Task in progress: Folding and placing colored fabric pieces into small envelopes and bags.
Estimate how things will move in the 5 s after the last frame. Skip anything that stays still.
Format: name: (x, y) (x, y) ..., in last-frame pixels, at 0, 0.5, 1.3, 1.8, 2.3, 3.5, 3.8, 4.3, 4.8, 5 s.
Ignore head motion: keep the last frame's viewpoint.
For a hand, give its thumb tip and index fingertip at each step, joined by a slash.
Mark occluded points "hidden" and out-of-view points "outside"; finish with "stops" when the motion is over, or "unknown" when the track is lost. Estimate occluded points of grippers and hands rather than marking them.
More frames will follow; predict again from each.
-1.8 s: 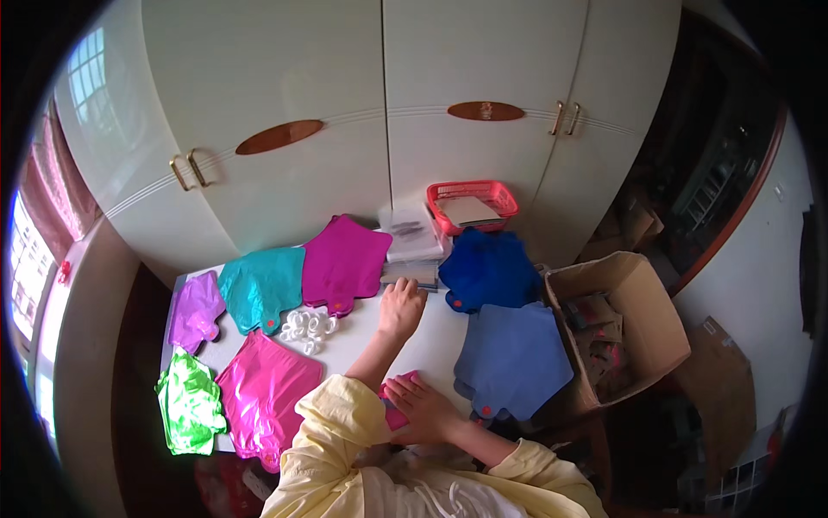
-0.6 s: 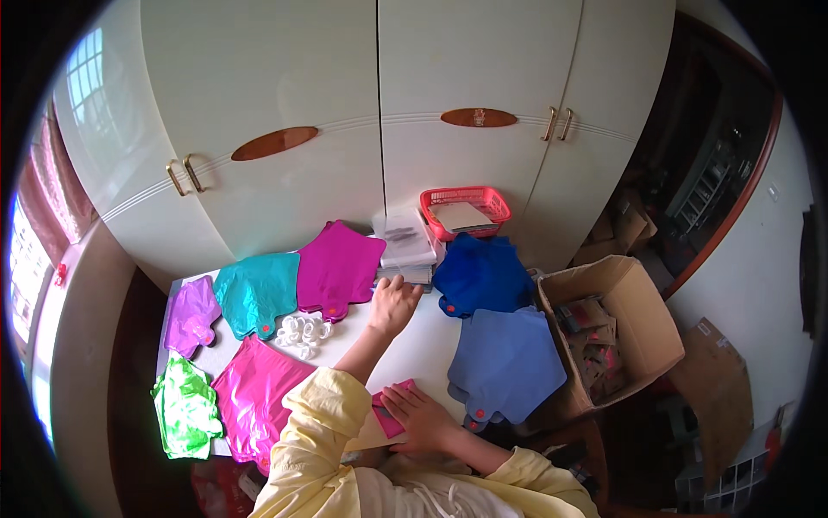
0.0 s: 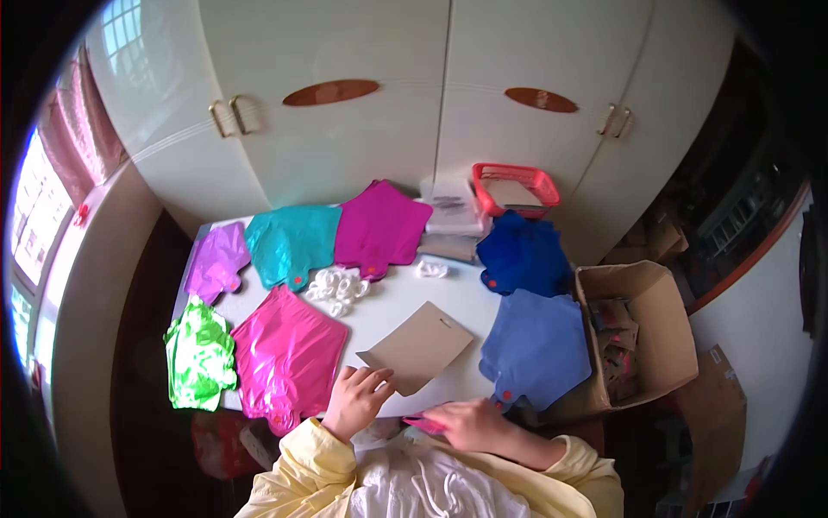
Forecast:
folded pink foil balloon: (426, 423) (409, 358) (410, 360) (406, 360) (411, 358) stops
small white ribbon coil: hidden hidden hidden hidden (430, 269) (387, 308) (416, 335) (415, 335) (416, 340) hidden
left hand: (383, 390)/(391, 383) (382, 409)/(381, 390) (410, 423)/(407, 381) (409, 426)/(419, 382) (411, 427)/(421, 385) (421, 431)/(426, 388) stops
right hand: (439, 423)/(429, 411) (405, 351)/(401, 336) (405, 364)/(412, 329) (403, 374)/(393, 334) (440, 275)/(436, 264) (397, 312)/(393, 310) (436, 348)/(436, 328) (418, 328)/(419, 321) (414, 345)/(409, 326) (419, 354)/(415, 343)

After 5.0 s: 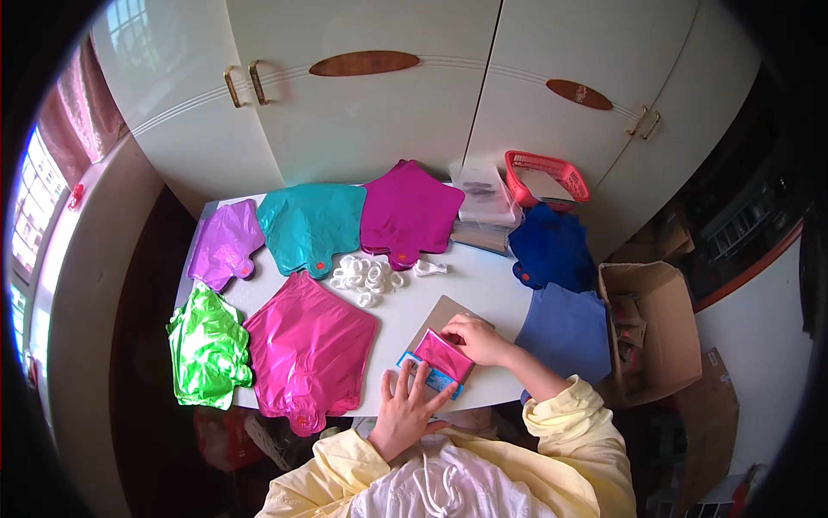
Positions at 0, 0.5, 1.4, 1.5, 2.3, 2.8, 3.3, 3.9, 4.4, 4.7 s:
folded pink foil balloon: (442, 356) (444, 355) (440, 354) (441, 352) (442, 354) (440, 360) (425, 365) (414, 352) (432, 362) (448, 365)
brown backing card with blue flap: (448, 346) (448, 346) (446, 346) (446, 345) (446, 343) (442, 348) (427, 352) (417, 338) (435, 349) (450, 351)
clear plastic bag with printed warning: hidden hidden hidden hidden (479, 199) (484, 204) (478, 285) (478, 290) stops
left hand: (447, 425)/(457, 384) (447, 424)/(457, 384) (433, 392)/(446, 374) (433, 391)/(446, 373) (434, 388)/(442, 372) (436, 395)/(440, 380) (426, 399)/(434, 383) (418, 387)/(423, 370) (430, 397)/(438, 382) (443, 398)/(453, 384)
right hand: (447, 347)/(443, 335) (451, 339)/(448, 347) (435, 323)/(428, 308) (435, 322)/(429, 307) (468, 231)/(465, 222) (489, 243)/(492, 247) (474, 313)/(475, 302) (476, 317)/(475, 306) (477, 318)/(474, 312) (467, 323)/(467, 319)

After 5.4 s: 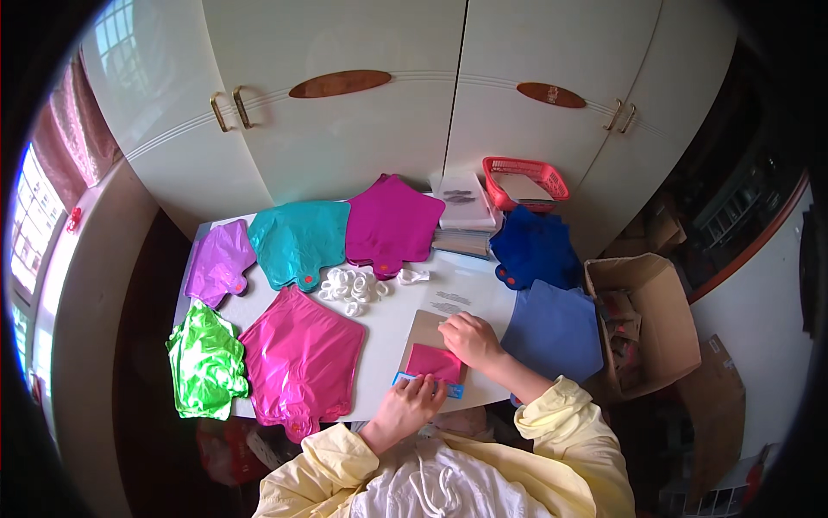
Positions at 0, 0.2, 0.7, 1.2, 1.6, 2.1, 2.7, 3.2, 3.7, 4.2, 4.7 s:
folded pink foil balloon: (435, 364) (436, 357) (436, 352) (436, 350) (436, 349) (443, 335) (452, 331) (448, 334) (440, 341) (440, 341) (432, 341)
brown backing card with blue flap: (436, 352) (438, 345) (442, 341) (443, 339) (444, 337) (446, 326) (453, 323) (449, 317) (441, 320) (440, 320) (431, 320)
clear plastic bag with printed warning: (454, 302) (454, 304) (454, 304) (454, 306) (452, 306) (452, 301) (458, 304) (452, 293) (442, 299) (440, 303) (431, 310)
right hand: (449, 335)/(449, 334) (448, 339)/(449, 340) (448, 336)/(450, 335) (444, 333)/(448, 334) (444, 337)/(447, 338) (460, 322)/(461, 310) (471, 364)/(461, 355) (473, 364)/(463, 359) (465, 370)/(456, 366) (469, 364)/(463, 359) (462, 366)/(457, 365)

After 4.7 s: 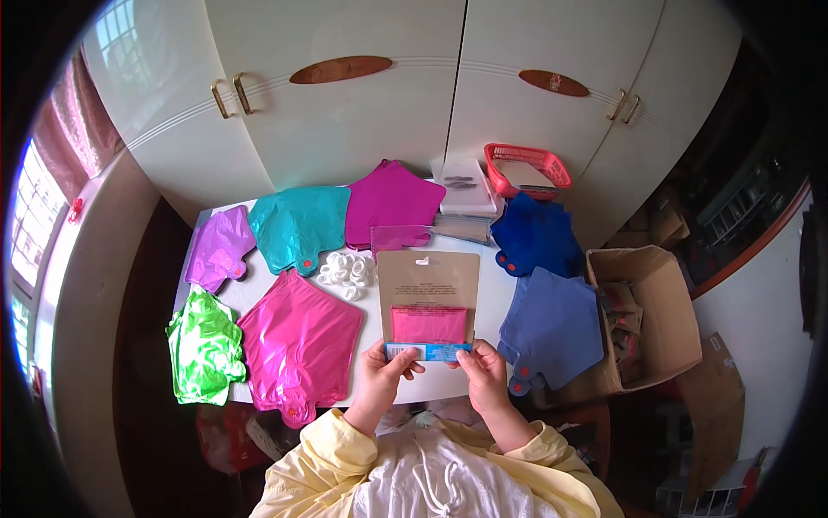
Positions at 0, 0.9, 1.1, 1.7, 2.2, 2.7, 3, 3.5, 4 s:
folded pink foil balloon: (430, 325) (429, 322) (429, 322) (433, 320) (431, 327) (417, 341) (410, 374) (404, 386) (407, 393)
brown backing card with blue flap: (428, 304) (427, 301) (427, 302) (432, 304) (432, 307) (424, 321) (422, 360) (418, 375) (426, 383)
clear plastic bag with printed warning: (428, 294) (427, 298) (427, 299) (431, 303) (432, 307) (424, 322) (424, 360) (419, 376) (424, 384)
left hand: (411, 348)/(410, 347) (414, 351)/(410, 352) (412, 349)/(412, 354) (415, 353)/(415, 349) (414, 359)/(413, 351) (398, 360)/(398, 356) (388, 389)/(389, 385) (383, 395)/(382, 392) (385, 398)/(386, 390)
right hand: (459, 351)/(454, 350) (460, 348)/(454, 355) (453, 353)/(459, 342) (455, 360)/(460, 348) (452, 362)/(458, 357) (462, 360)/(471, 347) (480, 335)/(472, 331) (479, 359)/(472, 355) (495, 366)/(472, 362)

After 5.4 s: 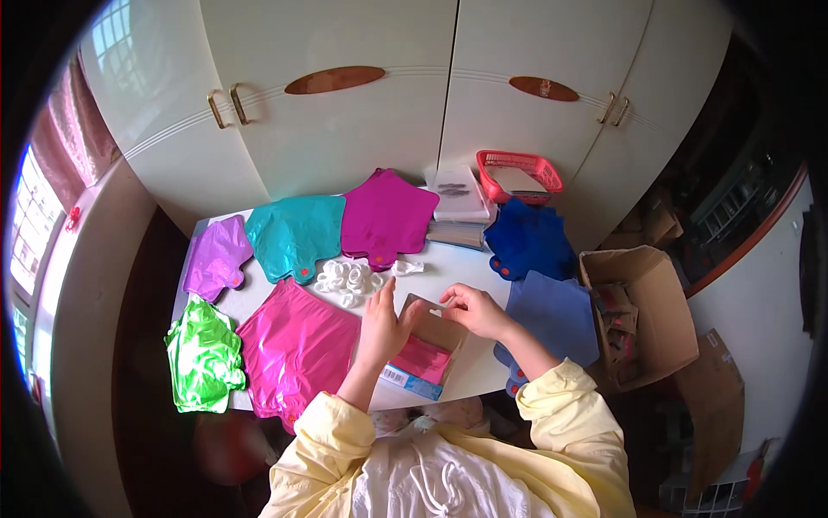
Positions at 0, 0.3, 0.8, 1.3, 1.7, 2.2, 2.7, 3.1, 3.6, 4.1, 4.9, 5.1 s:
folded pink foil balloon: (420, 359) (426, 361) (433, 333) stops
brown backing card with blue flap: (423, 346) (429, 349) (432, 323) stops
clear plastic bag with printed warning: (423, 347) (426, 351) (435, 336) (431, 334) stops
thin translucent straw: hidden hidden hidden hidden hidden hidden (459, 240) (457, 361) (470, 348) (462, 320) (459, 306) (462, 309)
left hand: (411, 304)/(399, 291) (409, 296)/(409, 302) (422, 364)/(425, 351) (418, 382)/(427, 370) (420, 381)/(425, 373) (424, 381)/(429, 369) (428, 370)/(429, 359) (420, 367)/(423, 363) (422, 371)/(424, 367) (423, 374)/(448, 355) (423, 374)/(446, 358) (432, 384)/(446, 371)
right hand: (443, 313)/(443, 303) (444, 312)/(448, 304) (450, 291)/(454, 288) (465, 332)/(457, 328) (461, 300)/(456, 297) (472, 241)/(473, 239) (485, 269)/(478, 266) (469, 415)/(463, 411) (456, 397)/(457, 387) (461, 385)/(459, 360) (463, 367)/(452, 351) (468, 364)/(453, 351)

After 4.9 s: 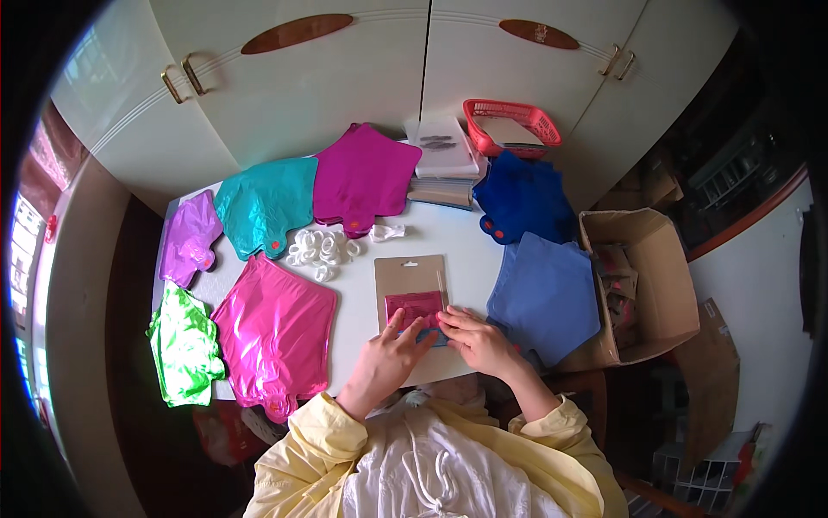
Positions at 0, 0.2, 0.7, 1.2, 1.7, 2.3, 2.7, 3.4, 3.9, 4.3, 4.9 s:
folded pink foil balloon: (414, 311) (414, 311) (414, 311) (414, 311) (414, 311) (414, 311) (414, 311) (410, 334) (410, 334) (405, 332) (401, 341)
brown backing card with blue flap: (411, 300) (411, 300) (411, 300) (411, 300) (411, 300) (411, 300) (411, 300) (407, 323) (408, 323) (401, 317) (394, 323)
clear plastic bag with printed warning: (411, 304) (412, 305) (411, 306) (410, 306) (410, 309) (407, 319) (407, 326) (408, 327) (407, 326) (401, 318) (396, 322)
thin translucent straw: (441, 291) (443, 296) (443, 296) (443, 296) (443, 296) (443, 296) (443, 296) (435, 311) (436, 311) (434, 306) (429, 313)
left hand: (409, 351)/(434, 333) (420, 362)/(434, 347) (448, 359)/(446, 355) (445, 363)/(445, 358) (347, 345)/(355, 346) (386, 392)/(394, 375) (378, 392)/(389, 385) (385, 373)/(382, 375) (391, 363)/(370, 353) (392, 361)/(382, 352) (393, 368)/(390, 349)
right hand: (454, 341)/(441, 325) (459, 338)/(441, 324) (460, 340)/(441, 324) (462, 341)/(439, 327) (460, 352)/(438, 329) (455, 383)/(442, 341) (453, 384)/(447, 355) (448, 361)/(454, 356) (441, 359)/(448, 329) (437, 372)/(451, 320) (444, 354)/(440, 360)

